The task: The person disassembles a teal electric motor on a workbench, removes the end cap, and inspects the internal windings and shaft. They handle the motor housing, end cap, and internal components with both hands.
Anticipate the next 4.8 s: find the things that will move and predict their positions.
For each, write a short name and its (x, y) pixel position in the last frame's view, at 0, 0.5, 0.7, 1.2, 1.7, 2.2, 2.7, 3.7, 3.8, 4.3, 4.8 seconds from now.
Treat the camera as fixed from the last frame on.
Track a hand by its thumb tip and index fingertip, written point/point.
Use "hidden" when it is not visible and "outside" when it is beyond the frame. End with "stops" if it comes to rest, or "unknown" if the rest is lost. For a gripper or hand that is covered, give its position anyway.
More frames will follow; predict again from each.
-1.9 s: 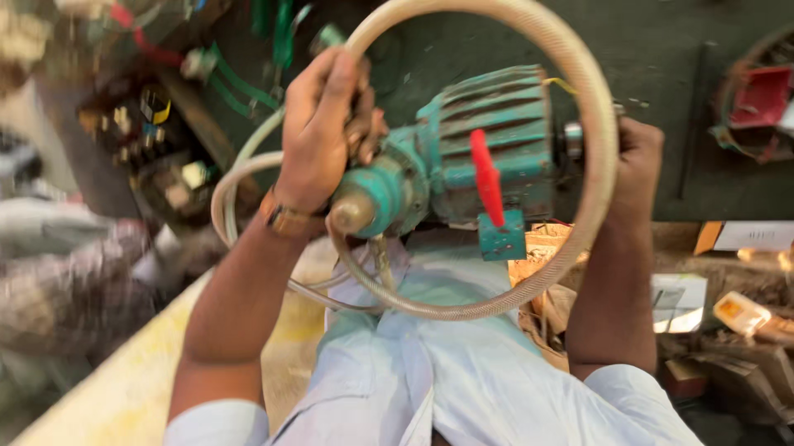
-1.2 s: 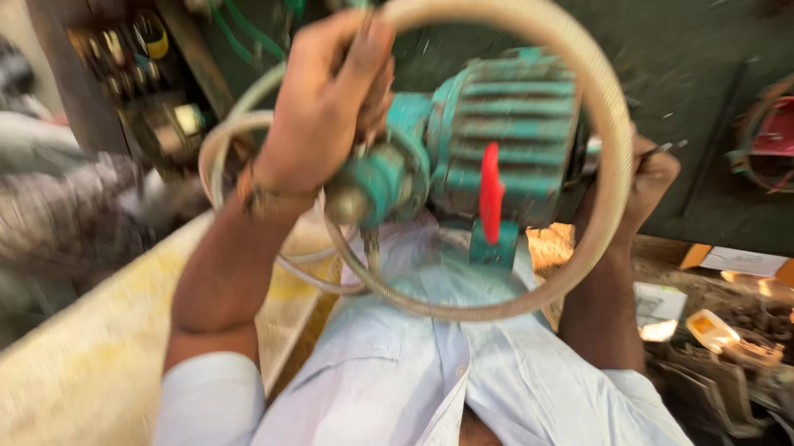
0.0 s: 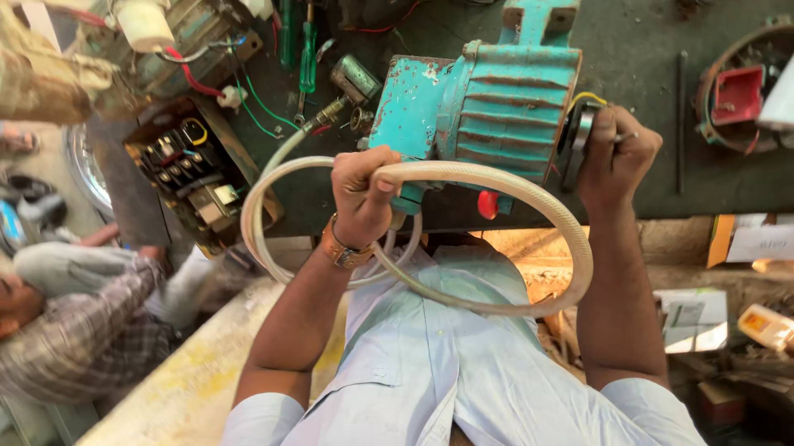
teal electric pump motor with hoses: (484, 121) (474, 135) (474, 139) (474, 131) (478, 130) (479, 129) (487, 128) (473, 135) (469, 139) (467, 133) (460, 118)
small steel wrench: (623, 138) (630, 166) (628, 150) (474, 33) hidden hidden hidden hidden hidden hidden hidden
left hand: (392, 179)/(392, 183) (402, 190)/(394, 182) (397, 182)/(398, 181) (429, 75)/(433, 58) (456, 66)/(465, 41) (458, 59)/(470, 40) (473, 53)/(479, 47) (453, 23)/outside (442, 8)/outside (452, 44)/(446, 24) (429, 38)/(430, 3)
right hand: (606, 106)/(599, 138) (630, 174)/(624, 159) (642, 182)/(644, 157) (508, 34)/(483, 35) (477, 26)/(478, 30) (476, 39)/(474, 29) (475, 33)/(476, 33) (378, 53)/(379, 33) (378, 88)/(381, 75) (376, 99)/(385, 73) (368, 57)/(385, 56)

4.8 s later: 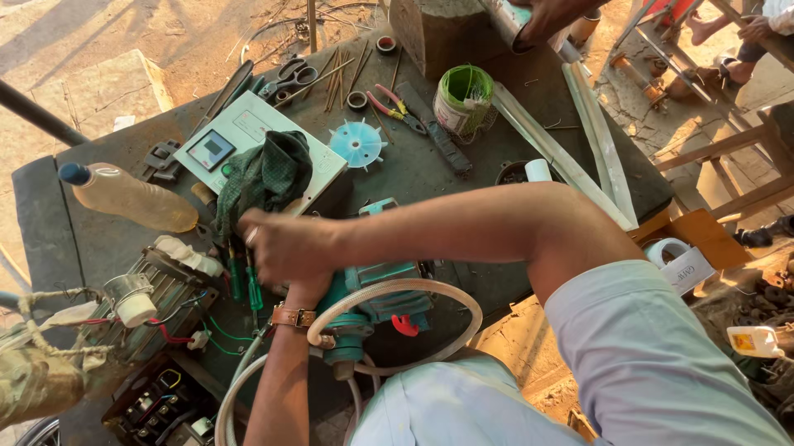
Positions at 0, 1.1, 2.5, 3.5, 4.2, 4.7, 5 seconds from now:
small steel wrench: hidden hidden (332, 229) (351, 209) (339, 212) (339, 210) (343, 206)
left hand: (333, 245)/(325, 228) (333, 246)/(333, 237) (349, 242)/(341, 247) (343, 242)/(345, 235) stops
right hand: (291, 267)/(301, 262) (296, 240)/(307, 240) (306, 223)/(314, 212) (339, 196)/(333, 187) (331, 201)/(325, 197) (332, 206)/(324, 188) (336, 195)/(323, 180)

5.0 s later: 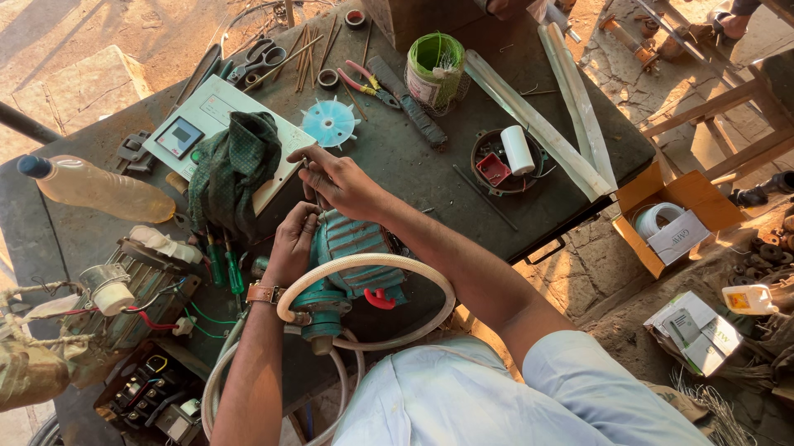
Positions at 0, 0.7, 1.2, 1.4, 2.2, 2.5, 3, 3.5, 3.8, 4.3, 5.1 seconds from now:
small steel wrench: (310, 183) (315, 180) (315, 182) (313, 183) (309, 197) (313, 187) (314, 191) (314, 192) (321, 190) stops
right hand: (301, 172)/(288, 158) (307, 168)/(294, 158) (302, 174)/(293, 163) (301, 174)/(291, 166) (303, 197)/(305, 197) (304, 185)/(296, 169) (309, 193)/(313, 197) (306, 197)/(283, 165) (310, 188)/(291, 163) (315, 179)/(303, 162) (310, 189)/(292, 171)

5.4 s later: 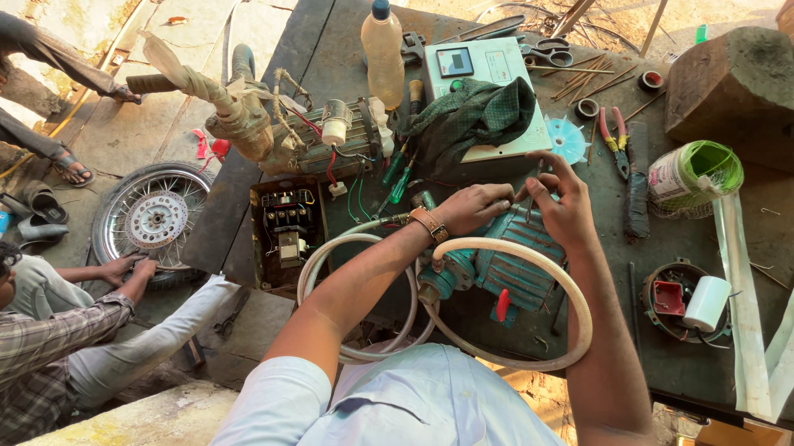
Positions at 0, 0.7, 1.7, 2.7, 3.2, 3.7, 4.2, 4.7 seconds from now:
small steel wrench: (535, 188) (533, 193) (537, 194) (539, 190) (538, 189) (533, 183) (549, 176) outside
right hand: (528, 180)/(528, 157) (531, 185)/(528, 160) (532, 186)/(533, 163) (532, 181)/(535, 160) (531, 181)/(534, 159) (530, 181)/(533, 161) (546, 163)/(540, 156) outside

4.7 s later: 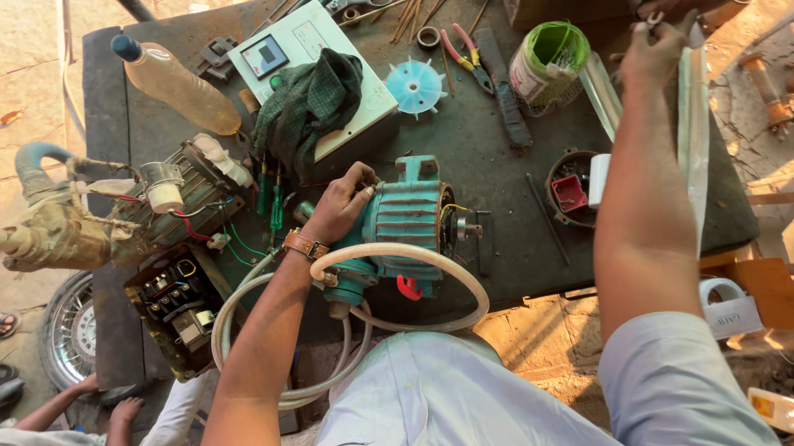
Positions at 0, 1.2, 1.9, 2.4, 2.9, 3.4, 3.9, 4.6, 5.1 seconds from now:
teal electric pump motor with hoses: (392, 230) (391, 229) (391, 229) (389, 227) (399, 210) (401, 218) (392, 229) (393, 230) (399, 224)
small steel wrench: (653, 27) (432, 178) (427, 181) (428, 191) (427, 211) (417, 207) hidden hidden hidden
left hand: (369, 189)/(371, 179) (371, 189)/(373, 183) (371, 184)/(374, 182) (371, 191)/(374, 184) (375, 187)/(370, 184) (373, 186)/(364, 195) (353, 182)/(337, 194) (367, 195)/(347, 199) (371, 186)/(355, 194)
right hand: (639, 8)/(651, 10) (424, 178)/(418, 193) (398, 182)/(418, 199) (397, 188)/(420, 203) (410, 203)/(411, 203) (410, 203)/(411, 201) (408, 218)/(403, 217) (403, 255)/(394, 245) (407, 257)/(390, 247)

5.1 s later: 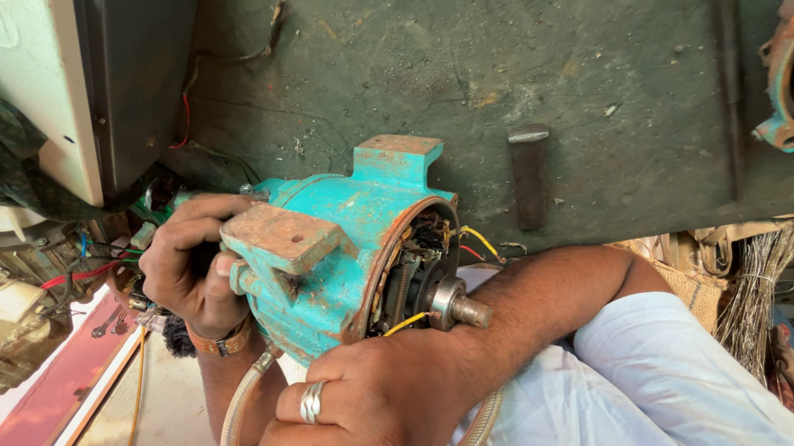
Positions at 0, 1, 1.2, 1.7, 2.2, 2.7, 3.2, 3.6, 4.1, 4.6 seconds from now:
teal electric pump motor with hoses: (333, 260) (325, 275) (332, 266) (326, 269) (324, 250) (320, 246) (326, 254) (327, 247) (333, 260) (338, 261)
small steel wrench: hidden (329, 423) (283, 380) (182, 286) (615, 237) outside (708, 257) (589, 407) (558, 398) (528, 365)
left hand: (231, 253)/(225, 226) (188, 228)/(177, 210) (194, 223)/(177, 210) (218, 250)/(197, 213) (235, 231)/(242, 212) (230, 229)/(234, 208) (234, 235)/(237, 211) (236, 225)/(235, 201) (238, 236)/(232, 208) (238, 236)/(230, 210)
right hand: outside/(306, 432) (252, 431)/(214, 423) (171, 349)/(131, 346) (210, 295)/(207, 278) (579, 238)/(601, 218) outside (702, 251)/(673, 217) (613, 439)/(579, 378) (590, 403)/(577, 384) (530, 348)/(515, 359)

